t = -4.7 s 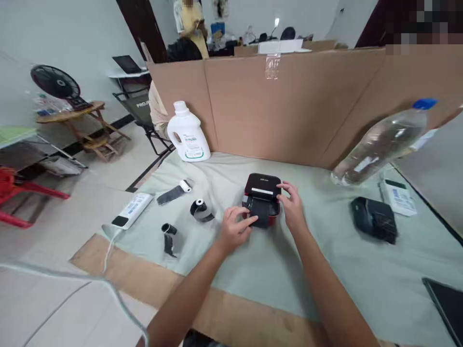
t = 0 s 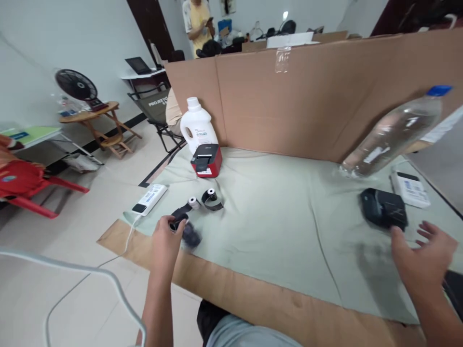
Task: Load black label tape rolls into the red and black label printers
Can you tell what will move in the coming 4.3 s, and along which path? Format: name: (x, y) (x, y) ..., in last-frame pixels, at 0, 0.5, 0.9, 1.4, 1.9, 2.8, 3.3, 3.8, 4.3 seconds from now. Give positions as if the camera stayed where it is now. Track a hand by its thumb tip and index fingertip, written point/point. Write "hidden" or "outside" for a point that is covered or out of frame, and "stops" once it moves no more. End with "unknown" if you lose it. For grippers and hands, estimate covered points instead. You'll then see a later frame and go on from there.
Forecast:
black label printer: (383, 209) (371, 201) (278, 189) (273, 195) (276, 205) (273, 211) stops
thin black tape roll: (179, 226) (187, 216) stops
left hand: (183, 219)/(175, 216) (192, 216)/(191, 207) (190, 215)/(188, 202) (242, 209)/(240, 200) (265, 211)/(267, 202) (255, 212)/(264, 204) (255, 213)/(265, 205) (265, 207)/(267, 200) (266, 207)/(267, 200)
right hand: (391, 222)/(428, 218) (357, 201)/(395, 194) (269, 197)/(291, 177) (271, 198)/(293, 184) (276, 209)/(286, 197) (275, 218)/(287, 204) (280, 216)/(288, 204) (293, 203)/(288, 194) (283, 204)/(279, 198)

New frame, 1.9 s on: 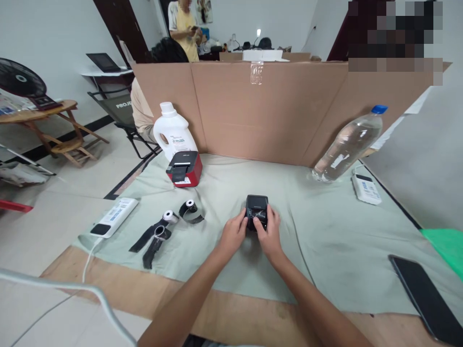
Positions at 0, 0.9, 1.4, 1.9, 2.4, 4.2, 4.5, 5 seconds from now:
left hand: (246, 219)/(248, 209) (237, 221)/(246, 212) (236, 221)/(246, 212) (246, 215)/(248, 207) (247, 215)/(248, 207) stops
right hand: (256, 217)/(266, 203) (256, 226)/(267, 210) (260, 224)/(267, 210) (272, 209)/(267, 201) (263, 210)/(259, 204) (189, 201)/(178, 202) (171, 228)/(157, 234) (165, 233)/(157, 230)

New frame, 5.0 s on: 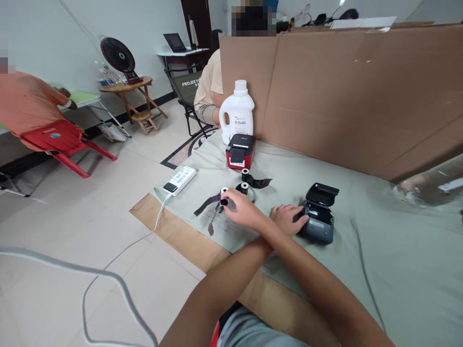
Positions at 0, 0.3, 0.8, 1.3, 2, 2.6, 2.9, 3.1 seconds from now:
thin black tape roll: (224, 203) (268, 215) (306, 211) (318, 206) (317, 215) (319, 223) hidden hidden
right hand: (226, 207)/(221, 203) (271, 206)/(266, 198) (313, 210)/(305, 193) (324, 205)/(315, 192) (323, 212)/(313, 205) (338, 199)/(328, 190) (327, 216)/(324, 213) (317, 215)/(318, 205)

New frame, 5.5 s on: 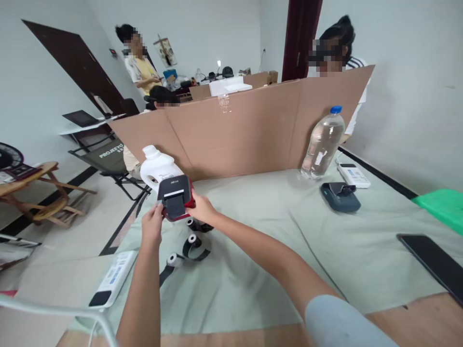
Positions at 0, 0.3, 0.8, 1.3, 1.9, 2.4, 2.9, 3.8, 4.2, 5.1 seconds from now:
red and black label printer: (175, 198) (244, 200) (258, 218) (256, 218) (256, 218) (256, 216) (256, 217) (257, 213) (259, 213) (262, 217)
black tape roll with white core: hidden hidden hidden hidden hidden hidden (254, 223) (250, 212) (251, 216) (249, 210)
left hand: (164, 204)/(167, 203) (224, 215)/(222, 206) (239, 230)/(237, 220) (236, 228)/(237, 228) (242, 224)/(233, 231) (243, 224)/(231, 230) (244, 224)/(231, 230) (241, 211)/(245, 203) (239, 209)/(249, 209) (252, 216)/(252, 208)
right hand: (183, 210)/(188, 190) (247, 221)/(257, 192) (264, 236)/(269, 210) (263, 237)/(269, 212) stops

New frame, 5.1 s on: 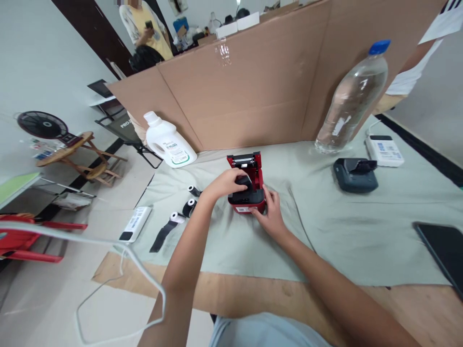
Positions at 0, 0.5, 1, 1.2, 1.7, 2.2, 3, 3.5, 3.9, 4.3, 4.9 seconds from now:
red and black label printer: (247, 187) (245, 186) (244, 186) (244, 185) (243, 185) (231, 183) stops
white roll with black tape tail: (176, 218) (176, 218) (176, 218) (176, 218) (176, 218) (175, 216) (232, 207) (238, 211) (238, 202) (239, 190) (240, 184)
black tape roll with white core: (242, 181) (171, 186) (162, 188) (170, 189) (172, 196) stops
left hand: (245, 187)/(247, 180) (176, 182)/(174, 179) (165, 188)/(162, 184) (173, 191)/(169, 187) (168, 196)/(156, 186) (174, 218)/(174, 216) (228, 210)/(233, 205) (233, 213)/(239, 208) (234, 207)/(234, 199) (241, 204)/(232, 184) (241, 202)/(225, 186)
right hand: (251, 207)/(263, 184) (250, 207)/(263, 184) (250, 206)/(262, 184) (251, 206)/(262, 184) (250, 207)/(262, 184) (246, 210)/(250, 192) (240, 214)/(229, 201) (242, 220)/(237, 207) (240, 208)/(234, 198) (237, 195)/(237, 187) (238, 186)/(240, 183)

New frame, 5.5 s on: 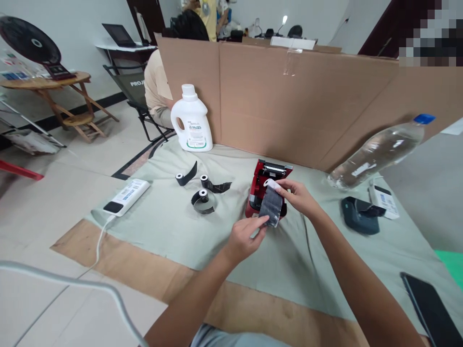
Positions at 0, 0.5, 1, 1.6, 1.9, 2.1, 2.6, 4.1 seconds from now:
white roll with black tape tail: (273, 186) (268, 185) (272, 188) (273, 210) (269, 213) (270, 207) (264, 191) (273, 195)
left hand: (265, 228)/(270, 219) (264, 171)/(267, 166) (272, 199)/(270, 176) (270, 224)/(269, 211) (263, 224)/(264, 216) (264, 218)/(270, 204) (247, 206)/(249, 205) (273, 198)/(271, 201)
right hand: (275, 188)/(270, 186) (269, 193)/(272, 197) (271, 196)/(271, 194) (278, 217)/(275, 199) (269, 223)/(265, 205) (269, 214)/(270, 200) (263, 184)/(270, 186) (300, 186)/(293, 189)

